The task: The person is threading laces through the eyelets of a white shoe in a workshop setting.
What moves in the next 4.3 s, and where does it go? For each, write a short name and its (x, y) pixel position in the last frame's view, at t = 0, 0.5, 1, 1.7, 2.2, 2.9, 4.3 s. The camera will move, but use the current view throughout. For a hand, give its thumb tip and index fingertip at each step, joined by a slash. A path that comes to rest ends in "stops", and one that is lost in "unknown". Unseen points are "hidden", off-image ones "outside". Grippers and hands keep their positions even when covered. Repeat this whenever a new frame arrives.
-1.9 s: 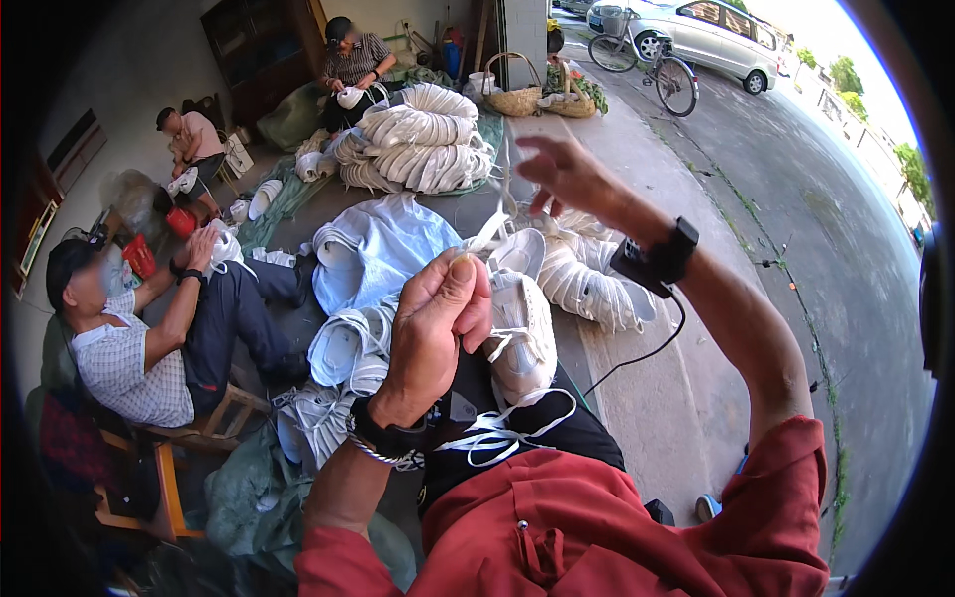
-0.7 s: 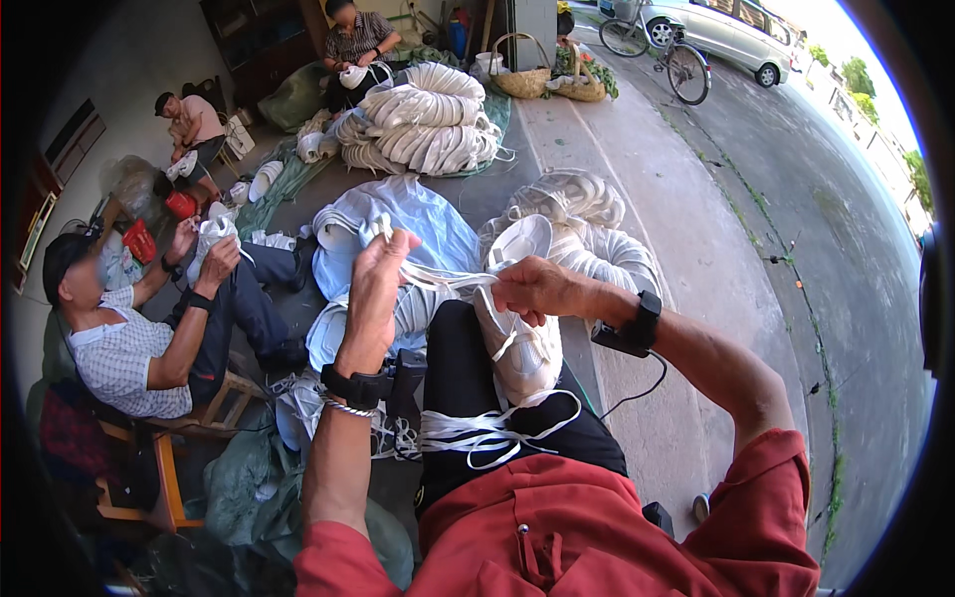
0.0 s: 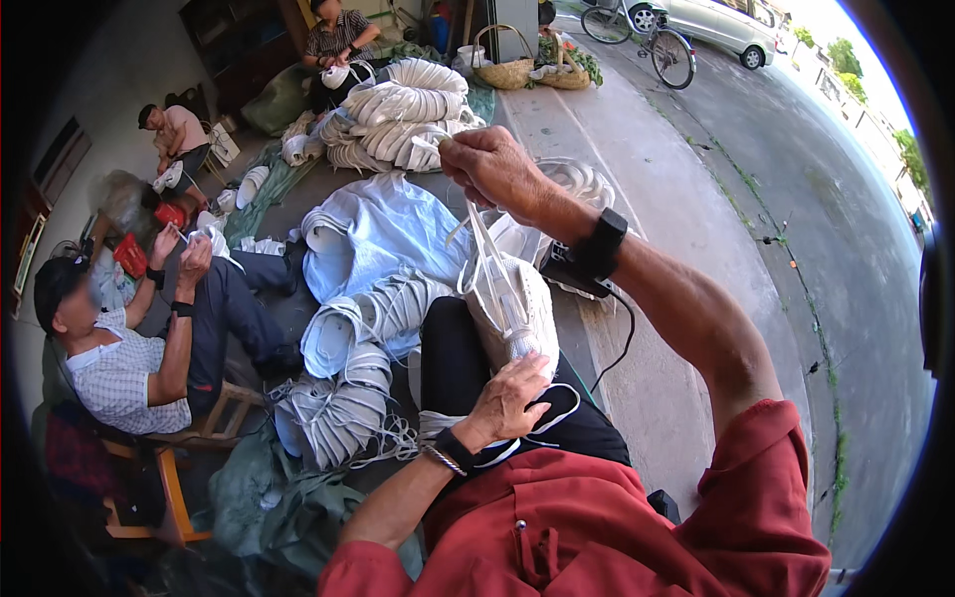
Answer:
flat white shoelace: (485, 257) (496, 258) (495, 264) (489, 268) (490, 285) stops
left hand: (543, 406)/(547, 383) (505, 339)/(503, 338) (506, 331)/(501, 329) (503, 334)/(499, 333) (498, 329)/(486, 308) (503, 339)/(501, 336) (524, 347)/(492, 346)
right hand: (445, 141)/(457, 174) (496, 158)/(494, 190) (488, 170)/(486, 204) (479, 177)/(481, 212) (453, 190)/(461, 228) (445, 202)/(454, 241) (468, 180)/(474, 221)

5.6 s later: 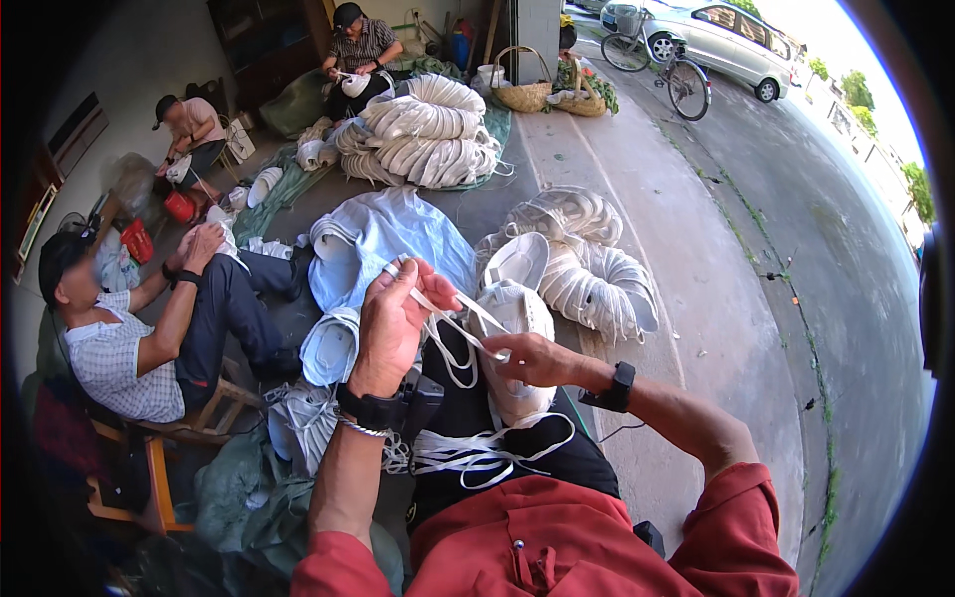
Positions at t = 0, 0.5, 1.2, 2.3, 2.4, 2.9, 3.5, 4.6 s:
flat white shoelace: (466, 325) (504, 348) (510, 351) (518, 351) (518, 351) (527, 354) (522, 354) (517, 356)
left hand: (410, 262)/(426, 272) (357, 348)/(364, 352) (295, 375)/(295, 381) (328, 407)/(333, 410) (356, 386)/(360, 387) (490, 357)/(488, 364) (486, 359)/(484, 367) (492, 356)/(485, 359)
right hand: (499, 363)/(489, 356) (610, 238)/(605, 242) (666, 262)/(664, 263) (803, 388)/(804, 387) (803, 394)/(804, 393) (779, 459)/(777, 461) (751, 451)/(750, 454) (544, 346)/(538, 360)

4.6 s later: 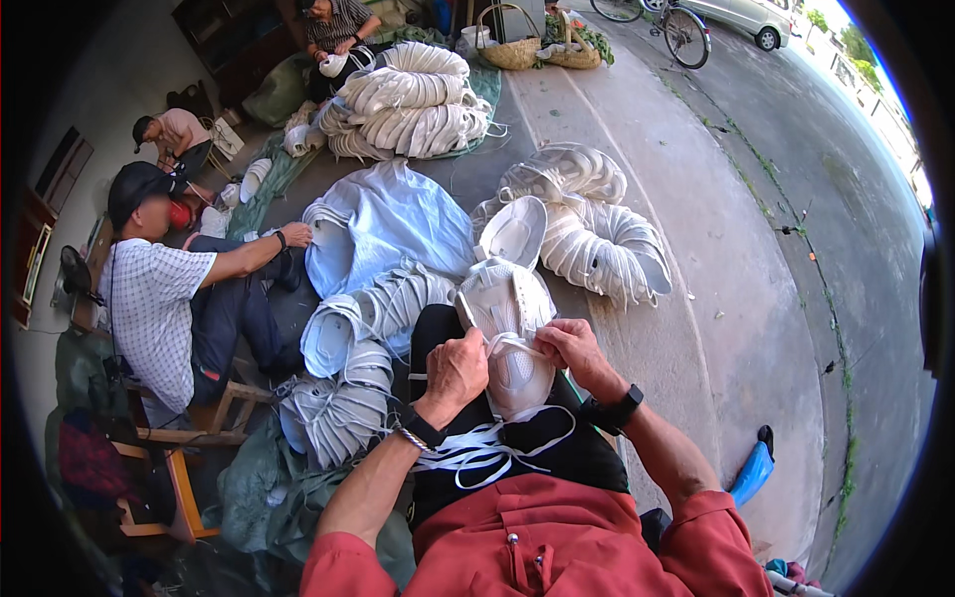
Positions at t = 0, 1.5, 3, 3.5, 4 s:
flat white shoelace: (510, 342) (487, 395) (447, 386) (505, 365) (506, 363)
left hand: (483, 344)/(476, 347) (488, 351)/(484, 341) (610, 415)/(591, 416) (515, 324)/(518, 324) (524, 332)/(523, 335)
right hand: (540, 329)/(535, 345) (495, 343)/(493, 332) (525, 321)/(525, 312) (536, 335)/(522, 330) (529, 339)/(526, 325)

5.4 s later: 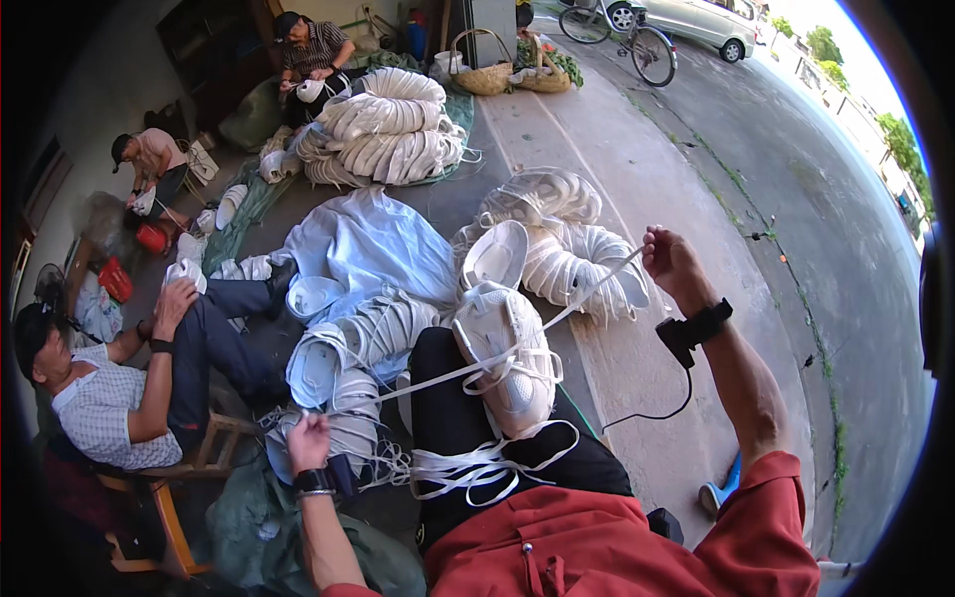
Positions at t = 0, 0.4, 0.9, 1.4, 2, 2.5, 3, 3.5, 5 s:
flat white shoelace: (515, 349) (490, 368) (482, 369) (481, 368) (505, 355) (511, 352) (517, 347) (512, 348) (499, 358)
left hand: (302, 411)/(307, 414) (287, 448)/(290, 450) (487, 407)/(480, 394) (445, 371)/(435, 376) (477, 383)/(463, 387) (477, 363)/(474, 374) (480, 363)/(475, 376) (494, 361)/(486, 360) (475, 376)/(469, 381)
right hand: (655, 227)/(650, 228) (518, 338)/(517, 339) (514, 337)/(526, 333) (522, 339)/(537, 332) (553, 314)/(561, 323) (560, 309)/(570, 320) (610, 268)/(614, 279) (549, 332)/(543, 329) (530, 353)/(531, 344)

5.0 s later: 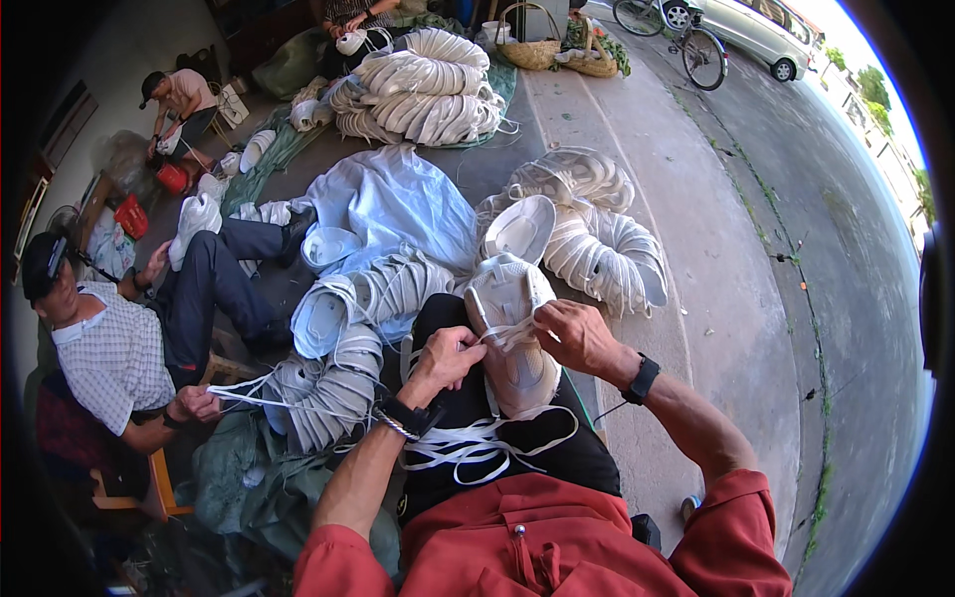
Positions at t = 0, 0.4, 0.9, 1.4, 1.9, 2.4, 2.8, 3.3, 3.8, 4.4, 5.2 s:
flat white shoelace: (510, 333) (510, 333) (510, 328) (511, 329) (512, 335) (525, 332) (532, 332) (526, 333) (524, 339) stops
left hand: (483, 348)/(476, 352) (474, 338)/(463, 356) (418, 341)/(418, 341) (238, 393)/(242, 388) (208, 469)/(215, 465) (430, 338)/(434, 340) (485, 341)/(487, 350) (483, 344)/(484, 352) (483, 336)/(480, 336) stops
right hand: (544, 333)/(546, 323) (544, 334)/(549, 324) (547, 322)/(552, 319) (735, 178)/(731, 183) (803, 219)/(803, 218) (825, 300)/(825, 301) (795, 399)/(794, 395) (756, 396)/(757, 399) (636, 343)/(627, 352) (549, 325)/(546, 334) (550, 325)/(553, 331)

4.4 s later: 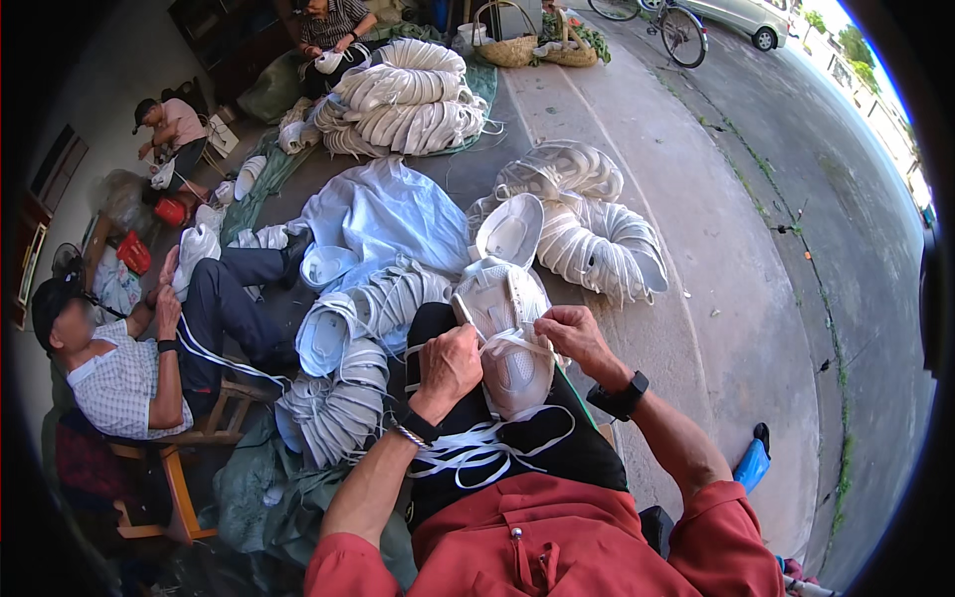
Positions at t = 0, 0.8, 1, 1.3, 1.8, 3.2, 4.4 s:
left hand: (476, 338)/(470, 342) (475, 339)/(469, 342) (476, 340)/(469, 343) (475, 339)/(468, 344) (464, 343)/(471, 321) (505, 321)/(502, 325) (519, 321)/(516, 324)
right hand: (538, 324)/(537, 334) (539, 325)/(544, 329) (538, 325)/(541, 331) (528, 323)/(538, 325) (501, 305)/(498, 298) (536, 315)/(525, 301) (526, 318)/(522, 311)

